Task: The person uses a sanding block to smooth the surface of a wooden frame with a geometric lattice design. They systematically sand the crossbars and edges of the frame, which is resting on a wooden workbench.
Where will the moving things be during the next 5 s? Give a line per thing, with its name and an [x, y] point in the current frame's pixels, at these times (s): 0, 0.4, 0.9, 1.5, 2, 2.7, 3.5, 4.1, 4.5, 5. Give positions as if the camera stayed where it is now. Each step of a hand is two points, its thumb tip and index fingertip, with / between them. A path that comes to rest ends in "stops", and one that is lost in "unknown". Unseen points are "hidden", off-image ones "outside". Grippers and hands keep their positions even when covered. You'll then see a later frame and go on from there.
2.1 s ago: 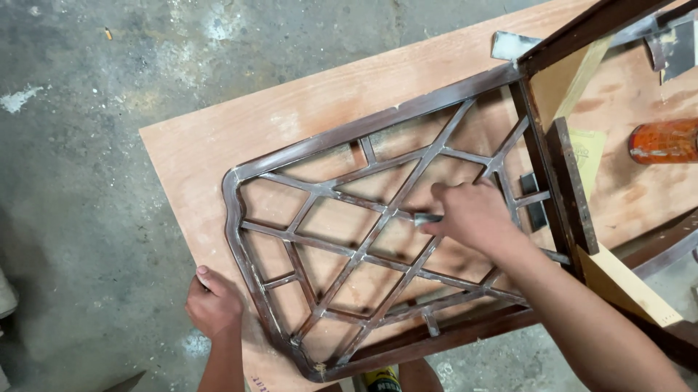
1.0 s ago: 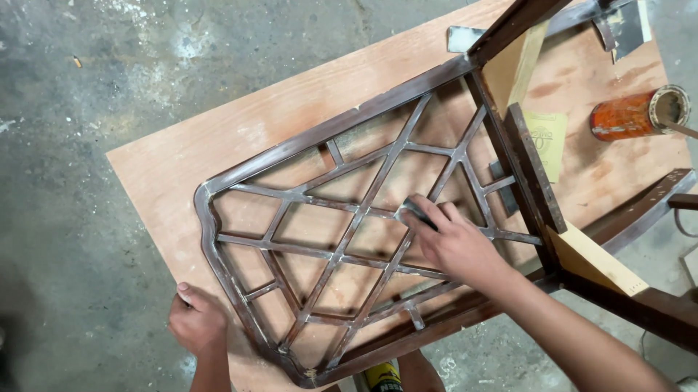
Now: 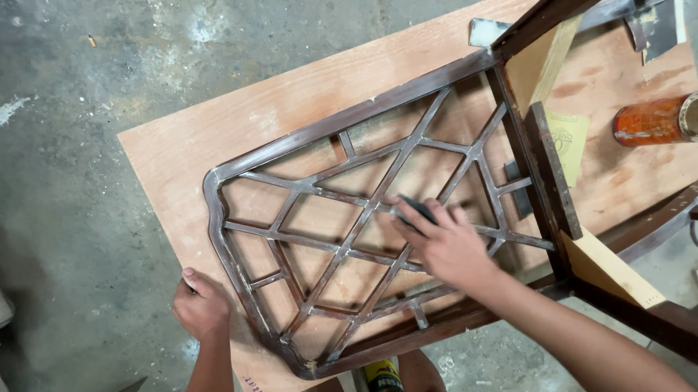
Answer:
folded dark gray sandpaper: [412, 210] [403, 211] [418, 210] [401, 232] [361, 210] [354, 216] [357, 212] [362, 201] [355, 203] [342, 195]
left hand: [186, 272]/[204, 281] [185, 273]/[202, 281] [184, 271]/[195, 278] [183, 271]/[190, 274] [187, 268]/[200, 275] stops
right hand: [418, 240]/[387, 215] [409, 240]/[382, 221] [416, 250]/[399, 220] [401, 264]/[384, 230] [357, 245]/[359, 203] [347, 243]/[360, 208] [356, 242]/[355, 208] [363, 233]/[343, 205] [357, 234]/[334, 206] [366, 224]/[330, 202]

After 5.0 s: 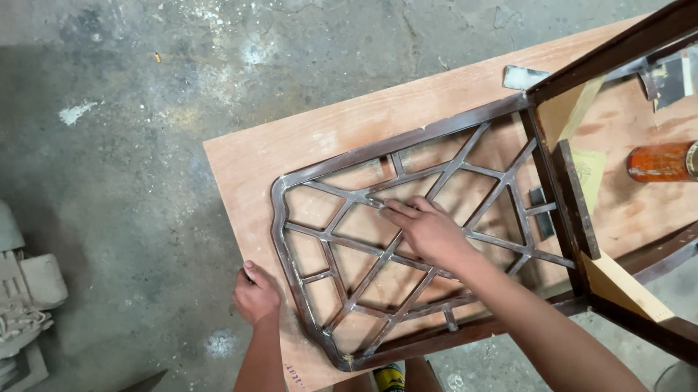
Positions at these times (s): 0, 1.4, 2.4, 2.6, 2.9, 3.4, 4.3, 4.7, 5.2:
folded dark gray sandpaper: [390, 206] [383, 206] [379, 209] [380, 200] [380, 203] [383, 204] [388, 211] [378, 208] [491, 297]
left hand: [246, 263]/[256, 272] [247, 264]/[257, 274] [246, 264]/[256, 277] [246, 263]/[257, 278] [246, 263]/[257, 279] [247, 263]/[257, 278] [245, 263]/[257, 276] [246, 263]/[255, 276] [239, 264]/[235, 264]
right hand: [409, 232]/[380, 211] [388, 224]/[373, 202] [394, 228]/[375, 214] [390, 222]/[370, 211] [394, 224]/[373, 210] [385, 228]/[368, 211] [391, 233]/[373, 215] [391, 229]/[368, 211] [499, 300]/[493, 287]

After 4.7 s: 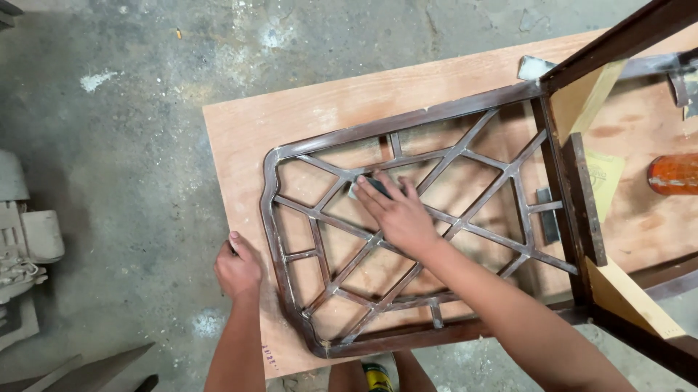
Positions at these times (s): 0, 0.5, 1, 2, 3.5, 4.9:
folded dark gray sandpaper: [370, 187] [481, 293] [444, 330] hidden [453, 277] [431, 309]
left hand: [231, 233]/[240, 249] [225, 234]/[221, 235] [438, 346]/[432, 311] [438, 265]/[436, 261] [461, 251]/[462, 261] [445, 325]/[443, 272]
right hand: [381, 211]/[358, 189] [489, 296]/[484, 283] [450, 326]/[448, 296] [503, 288]/[520, 274] [505, 289]/[520, 282] [507, 289]/[520, 282]

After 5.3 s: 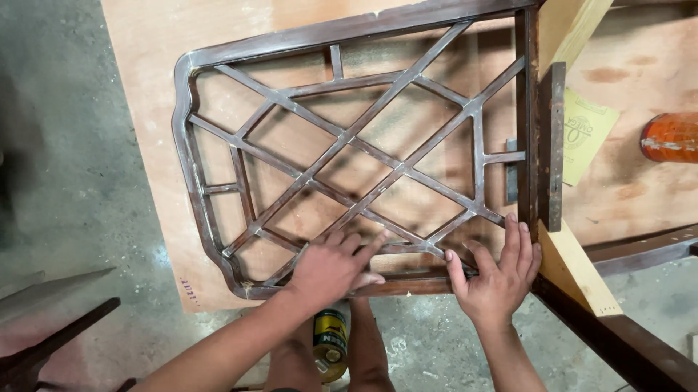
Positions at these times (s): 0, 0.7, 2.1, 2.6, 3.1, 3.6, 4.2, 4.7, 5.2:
folded dark gray sandpaper: [364, 265] [366, 191] [370, 185] [372, 178] [359, 188] [358, 209] [372, 203] [376, 195] [370, 199]
left hand: [382, 284]/[386, 232] [387, 196]/[359, 181] [391, 195]/[361, 175] [391, 194]/[360, 168] [382, 199]/[354, 177] [361, 231]/[349, 207] [362, 218]/[374, 195] [369, 213]/[382, 192] [364, 215]/[377, 195]

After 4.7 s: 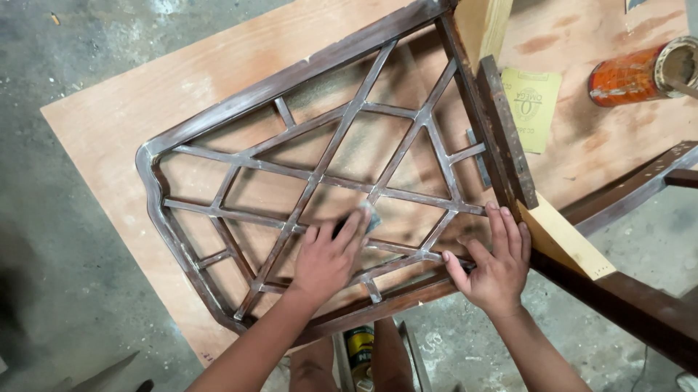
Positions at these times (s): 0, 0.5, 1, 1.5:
folded dark gray sandpaper: [361, 221] [356, 227] [442, 152] [439, 161]
left hand: [359, 240]/[366, 217] [355, 244]/[361, 221] [450, 179]/[449, 148] [455, 181]/[449, 151]

